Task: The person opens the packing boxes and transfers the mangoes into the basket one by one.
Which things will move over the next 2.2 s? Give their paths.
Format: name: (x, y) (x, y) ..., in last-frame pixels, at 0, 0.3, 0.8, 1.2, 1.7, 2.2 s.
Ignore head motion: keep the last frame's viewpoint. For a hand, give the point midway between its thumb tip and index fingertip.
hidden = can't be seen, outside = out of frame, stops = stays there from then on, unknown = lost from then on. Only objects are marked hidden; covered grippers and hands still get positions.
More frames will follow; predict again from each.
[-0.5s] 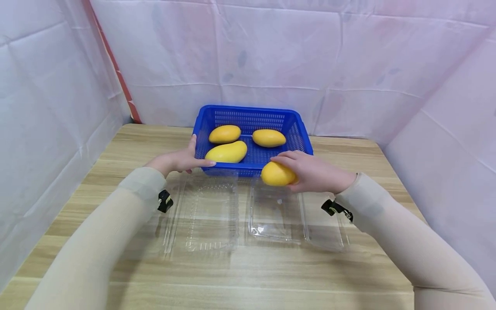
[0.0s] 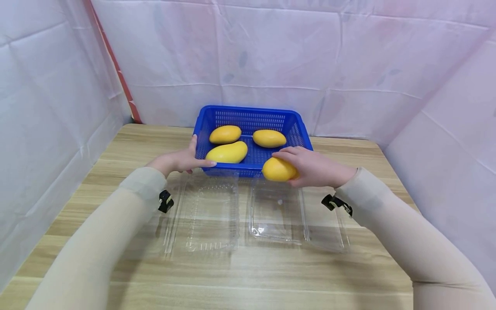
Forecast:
yellow-orange mango: (280, 170) (278, 167) (276, 162) (275, 161) (274, 157) hidden
right hand: (289, 170) (288, 167) (285, 162) (284, 160) (282, 157) unknown

